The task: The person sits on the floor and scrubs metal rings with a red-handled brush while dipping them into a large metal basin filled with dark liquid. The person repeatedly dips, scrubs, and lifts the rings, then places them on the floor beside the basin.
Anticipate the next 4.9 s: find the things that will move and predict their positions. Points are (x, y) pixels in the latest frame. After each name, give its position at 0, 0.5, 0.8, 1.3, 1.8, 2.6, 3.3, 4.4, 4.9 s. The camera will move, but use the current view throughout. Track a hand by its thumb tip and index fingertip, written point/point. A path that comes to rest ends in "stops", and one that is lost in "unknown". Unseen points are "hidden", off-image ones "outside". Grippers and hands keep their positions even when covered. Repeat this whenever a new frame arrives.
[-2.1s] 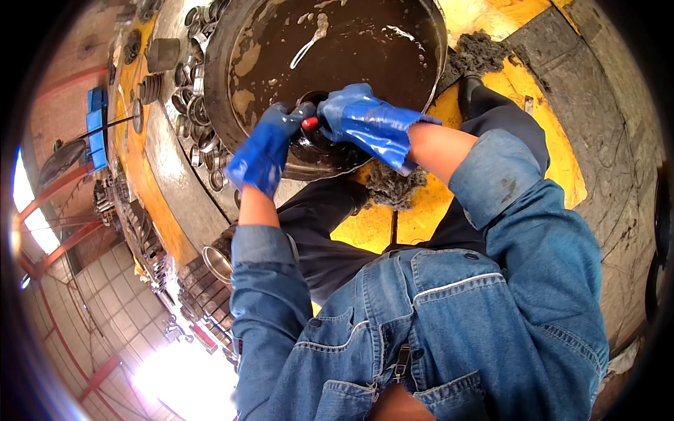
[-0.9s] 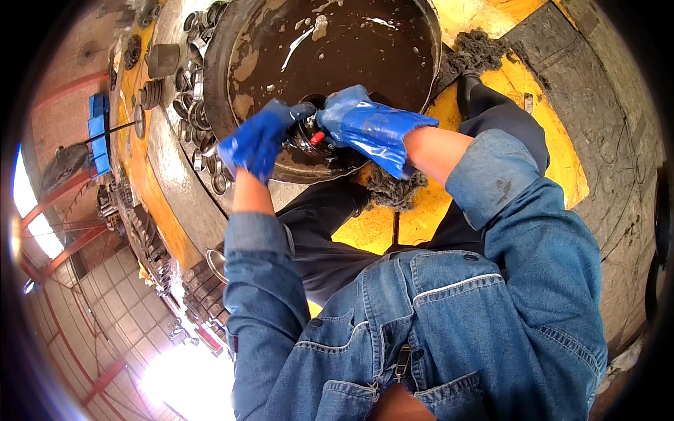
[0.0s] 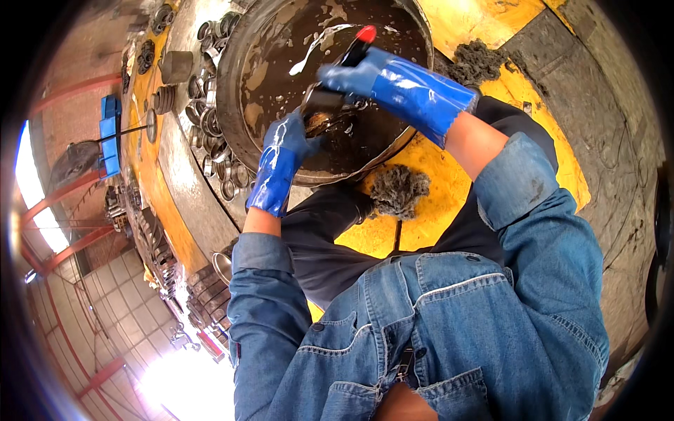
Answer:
paintbrush with red-tipped black handle: (339, 74) (329, 84) (359, 89) (325, 63) (302, 75) (311, 55) (316, 96) (365, 89) (312, 101)
left hand: (321, 141)/(310, 110) (320, 140)/(304, 106) (324, 136)/(306, 105) (243, 90)/(274, 79) (253, 86)/(286, 77) (264, 82)/(293, 76) (277, 145)/(296, 152) (323, 144)/(330, 139) (318, 142)/(314, 134)
right hand: (326, 80)/(346, 86) (316, 88)/(336, 90) (347, 86)/(363, 83) (311, 61)/(322, 68) (290, 74)/(304, 75) (312, 41)/(302, 57) (303, 96)/(315, 87) (350, 80)/(365, 79) (302, 104)/(316, 103)

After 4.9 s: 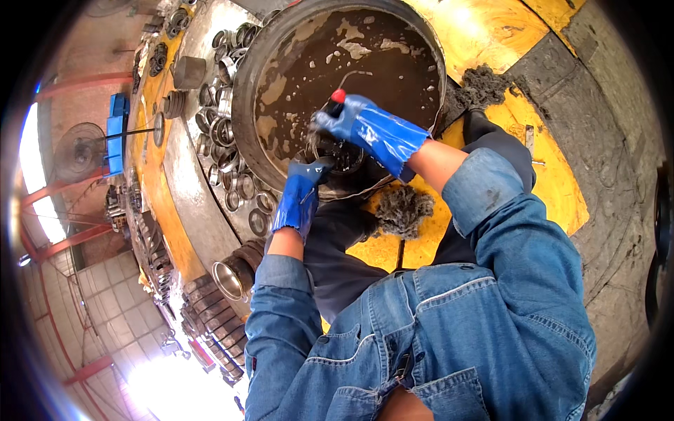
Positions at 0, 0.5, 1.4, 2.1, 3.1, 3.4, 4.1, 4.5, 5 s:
paintbrush with red-tipped black handle: (329, 118) (347, 114) (370, 128) (384, 112) (364, 100) (382, 109) (377, 100) (378, 106) (380, 108)
shiny metal bearing ring: (337, 151) (333, 149) (336, 141) (334, 141) (338, 139) (339, 140) (347, 143) stops
left hand: (330, 158)/(327, 150) (310, 141)/(322, 144) (339, 138)/(327, 137) (342, 143)/(327, 137) (348, 155)/(330, 143) (348, 157)/(330, 141) (351, 161)/(336, 141) (349, 161)/(332, 141) (350, 159)/(329, 135)
right hand: (319, 119)/(331, 119) (337, 114)/(344, 114) (358, 133)/(372, 129) (375, 111)/(387, 111) (348, 102)/(363, 104) (374, 107)/(390, 103) (362, 105)/(375, 102) (360, 107)/(372, 105) (365, 107)/(377, 109)

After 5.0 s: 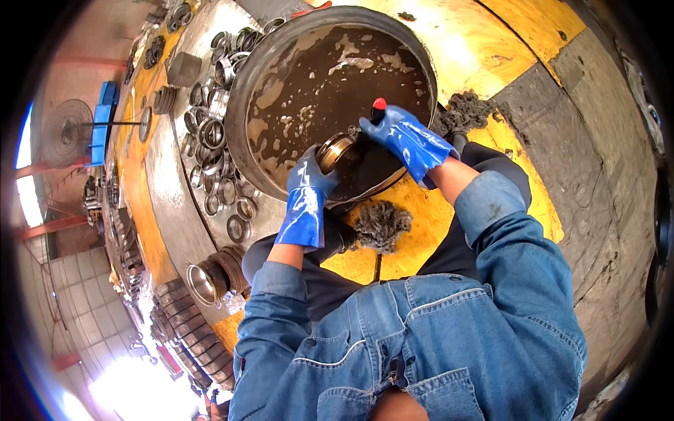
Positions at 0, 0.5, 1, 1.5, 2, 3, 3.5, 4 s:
paintbrush with red-tipped black handle: (372, 123) (364, 115) (370, 118) (361, 119) (363, 121) (324, 132) (316, 160) (366, 125)
left hand: (338, 170)/(319, 145) (335, 170)/(322, 159) (333, 171)/(316, 157) stops
right hand: (359, 121)/(368, 124) (354, 116)/(368, 118) (357, 117)/(367, 115) (344, 121)/(355, 121) (350, 118)/(363, 117) (314, 139)/(327, 135) (310, 157)/(316, 148) (360, 121)/(373, 120)

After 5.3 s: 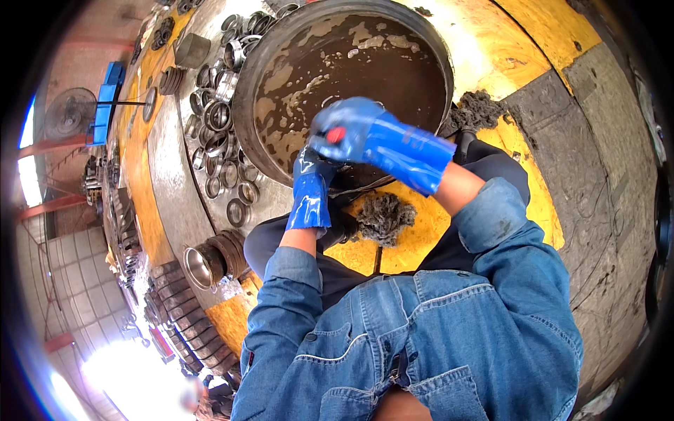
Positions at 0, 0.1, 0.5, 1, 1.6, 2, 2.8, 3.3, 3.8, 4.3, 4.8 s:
paintbrush with red-tipped black handle: (329, 141) (330, 137) (378, 107) (374, 110) (340, 125) (362, 109) (377, 115) (344, 117) (341, 119) (370, 108) (323, 141)
shiny metal bearing ring: (333, 151) (333, 152) (348, 131) (339, 139) (332, 145) (339, 139) (339, 139) (334, 145) (332, 146) (351, 136) hidden
left hand: (341, 154)/(327, 141) (341, 156)/(325, 143) (344, 139)/(334, 122) (343, 157)/(325, 144) (344, 158)/(327, 147) (342, 154)/(324, 145) (340, 154)/(322, 141) (344, 150)/(333, 136) (340, 152)/(326, 142) (350, 136)/(341, 118) (334, 156)/(320, 146)
right hand: (315, 144)/(320, 134) (326, 137)/(332, 130) (366, 103)/(377, 109) (366, 109)/(374, 106) (325, 125)/(336, 121) (346, 108)/(357, 106) (372, 111)/(381, 109) (337, 121)/(351, 123) (330, 120)/(341, 116) (361, 105)/(370, 110) (308, 149)/(318, 137)

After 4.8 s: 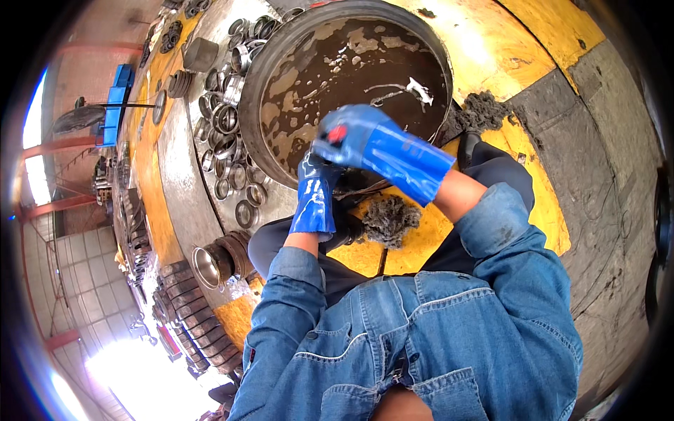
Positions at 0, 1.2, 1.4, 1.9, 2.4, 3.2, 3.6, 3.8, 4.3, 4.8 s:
paintbrush with red-tipped black handle: (331, 141) (367, 117) (381, 111) (338, 120) (336, 121) (385, 109) (335, 153) (377, 110) (369, 113) (368, 109)
left hand: (344, 156)/(330, 146) (349, 158)/(329, 147) (347, 157)/(329, 145) (351, 155)/(336, 143) (351, 158)/(336, 142) (354, 144)/(340, 134) (350, 157)/(337, 143) stops
right hand: (316, 149)/(326, 137) (357, 111)/(367, 106) (372, 104)/(385, 104) (322, 118)/(345, 122) (316, 121)/(339, 124) (376, 104)/(388, 105) (325, 150)/(331, 140) (367, 108)/(380, 110) (357, 109)/(365, 106) (356, 105)/(364, 104)

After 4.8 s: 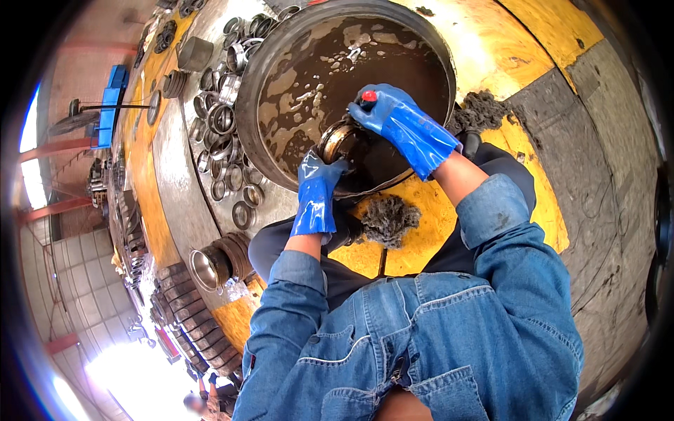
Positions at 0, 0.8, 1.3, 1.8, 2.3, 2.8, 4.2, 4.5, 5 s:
paintbrush with red-tipped black handle: (362, 112) (370, 115) (332, 150) (337, 150) (370, 113) (375, 103) (370, 118) (362, 94) (359, 112)
left hand: (345, 159)/(329, 149) (350, 137)/(341, 124) (346, 165)/(328, 152) (349, 158)/(334, 146) (346, 146)/(329, 130) (349, 162)/(328, 153) (353, 137)/(346, 127) (339, 160)/(319, 150) (344, 165)/(325, 157)
right hand: (350, 108)/(358, 107) (364, 112)/(371, 114) (317, 156)/(325, 145) (323, 149)/(327, 143) (360, 105)/(370, 110) (364, 98)/(376, 103) (363, 115)/(370, 116) (352, 95)/(361, 97) (350, 110)/(358, 115)

